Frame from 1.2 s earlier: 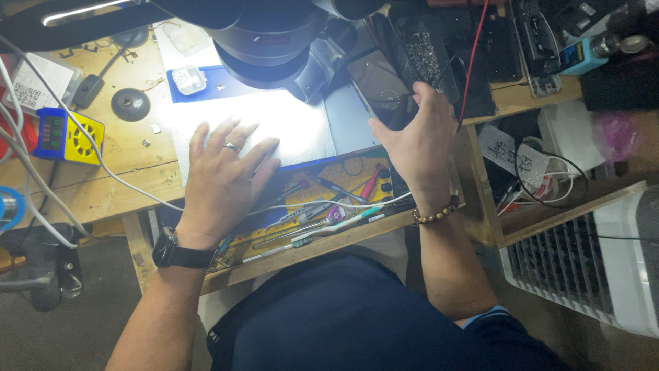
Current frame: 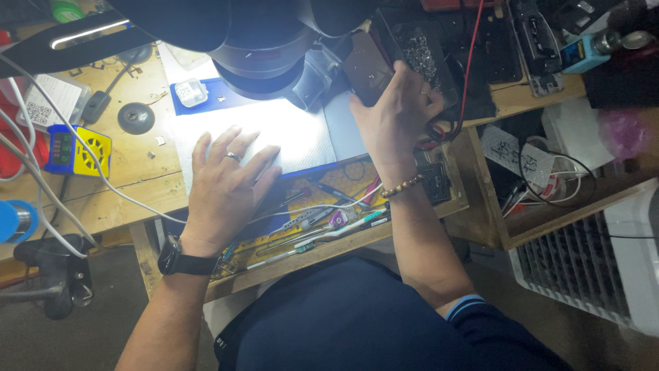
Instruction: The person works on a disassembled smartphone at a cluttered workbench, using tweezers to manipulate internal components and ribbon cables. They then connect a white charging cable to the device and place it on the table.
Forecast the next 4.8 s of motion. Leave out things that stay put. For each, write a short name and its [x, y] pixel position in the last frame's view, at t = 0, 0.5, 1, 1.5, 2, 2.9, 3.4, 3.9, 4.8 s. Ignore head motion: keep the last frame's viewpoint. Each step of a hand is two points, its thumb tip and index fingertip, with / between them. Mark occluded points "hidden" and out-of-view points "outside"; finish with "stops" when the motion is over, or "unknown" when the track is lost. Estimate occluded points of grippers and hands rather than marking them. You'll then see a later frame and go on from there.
dark smartphone: [368, 68] [364, 70] [376, 106] stops
white charging cable: [309, 208] [309, 208] [284, 169] stops
left hand: [276, 171]/[275, 150] [275, 171]/[274, 150] [274, 170]/[273, 149] [267, 174]/[262, 155] [230, 230]/[234, 219] [220, 213]/[217, 215] [236, 236]/[227, 249] [354, 292]/[351, 269] [313, 320]/[317, 289]
right hand: [351, 98]/[398, 62] [345, 97]/[398, 58] [385, 106]/[424, 72] [446, 171]/[451, 164] [358, 213]/[358, 207] [330, 219]/[327, 209] [352, 222]/[352, 216] [317, 309]/[305, 287] [339, 234]/[339, 229]

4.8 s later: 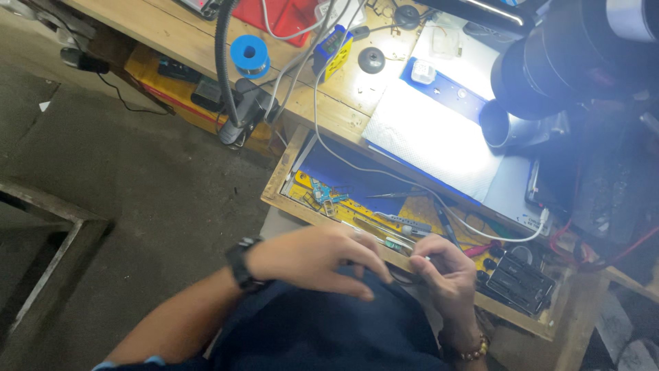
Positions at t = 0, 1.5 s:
left hand: [360, 303]/[377, 284] outside

